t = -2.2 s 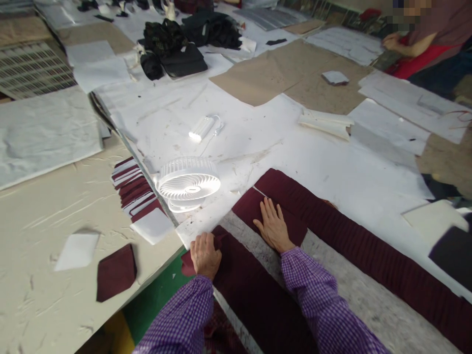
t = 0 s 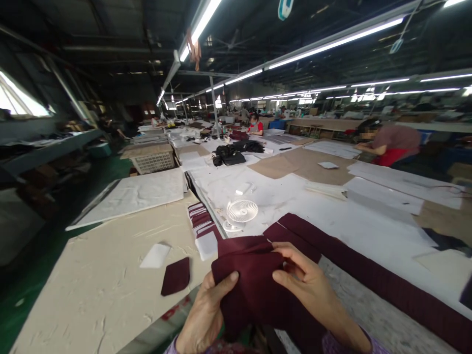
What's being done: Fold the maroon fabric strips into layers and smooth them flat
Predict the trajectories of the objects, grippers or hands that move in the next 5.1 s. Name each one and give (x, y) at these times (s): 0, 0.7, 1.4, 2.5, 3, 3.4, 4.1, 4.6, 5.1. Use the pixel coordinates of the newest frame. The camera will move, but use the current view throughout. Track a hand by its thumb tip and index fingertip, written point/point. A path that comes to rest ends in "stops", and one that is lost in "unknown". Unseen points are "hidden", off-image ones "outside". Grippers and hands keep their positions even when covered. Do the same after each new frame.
stack of maroon fabric pieces: (249, 285) (235, 270) (236, 264) (242, 265) (256, 276) (256, 272) (257, 274) (251, 272) (251, 264)
left hand: (239, 271)/(240, 253) (220, 257)/(216, 243) (226, 250)/(223, 237) (215, 244)/(224, 239) (226, 246)/(242, 243) (227, 244)/(246, 241) (246, 262)/(243, 242) (240, 260)/(239, 249) (224, 244)/(238, 238)

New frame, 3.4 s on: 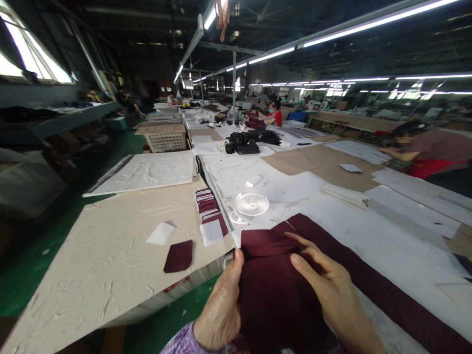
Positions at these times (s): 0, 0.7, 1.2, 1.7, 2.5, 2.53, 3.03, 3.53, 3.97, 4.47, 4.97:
stack of maroon fabric pieces: (273, 285) (275, 289) (267, 286) (269, 276) (268, 282) (268, 282) (267, 284) (264, 282) (259, 280) (261, 273) (263, 276)
left hand: (242, 247)/(261, 244) (264, 274)/(260, 247) (256, 269)/(255, 254) (238, 246)/(252, 239) (245, 269)/(248, 254) (248, 271)/(248, 254) (256, 265)/(255, 248) (250, 266)/(249, 258) (247, 260)/(245, 252) (247, 254)/(249, 247) (247, 255)/(249, 243)
right hand: (291, 252)/(290, 264) (293, 255)/(292, 263) (294, 268)/(292, 262) (317, 281)/(325, 289) (289, 254)/(287, 256) (289, 254)/(288, 256) (291, 260)/(289, 263) (292, 263)/(287, 246) (289, 266)/(287, 269) (274, 282)/(274, 289) (273, 284)/(299, 325)

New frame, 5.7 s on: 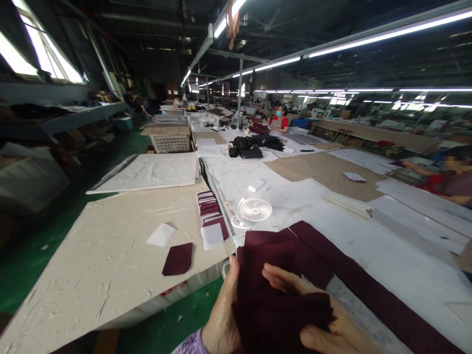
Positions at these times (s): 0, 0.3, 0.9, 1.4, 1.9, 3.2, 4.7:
stack of maroon fabric pieces: (273, 290) (272, 288) (275, 283) (269, 279) (275, 286) (273, 291) (268, 283)
left hand: (237, 254)/(264, 254) (245, 259)/(257, 260) (245, 281)/(254, 262) (260, 269)/(261, 251) (260, 272)/(262, 259) (270, 293)/(266, 261) (256, 270)/(258, 250)
right hand: (299, 330)/(278, 269) (285, 285)/(281, 301) (285, 274)/(294, 299) (292, 271)/(292, 262) (293, 272)/(284, 258) (291, 266)/(280, 247) (287, 279)/(273, 270)

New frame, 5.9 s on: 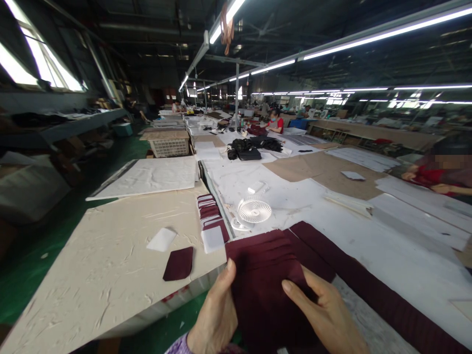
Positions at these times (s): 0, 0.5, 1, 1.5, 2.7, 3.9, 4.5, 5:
stack of maroon fabric pieces: (265, 283) (267, 290) (266, 288) (265, 286) (273, 289) (261, 269) stops
left hand: (237, 260)/(251, 248) (261, 283)/(264, 263) (259, 278)/(262, 259) (245, 262)/(253, 250) (276, 277)/(276, 262) (271, 259)/(268, 245) stops
right hand: (284, 277)/(273, 273) (285, 284)/(283, 270) (279, 277)/(270, 267) (279, 277)/(270, 270) (296, 274)/(293, 282) (324, 262)/(327, 267) (324, 262)/(326, 263) (324, 262)/(327, 262)

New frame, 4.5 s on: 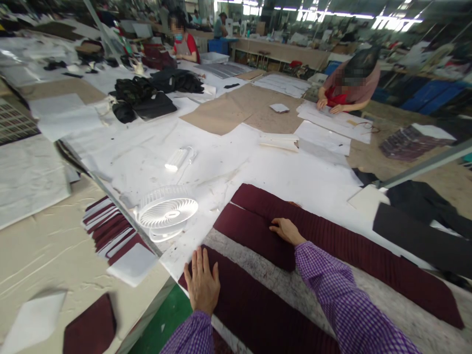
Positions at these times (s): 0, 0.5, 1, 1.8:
right hand: (270, 226)/(271, 224) (270, 226)/(272, 224) (272, 226)/(273, 220) (235, 230)/(237, 215)

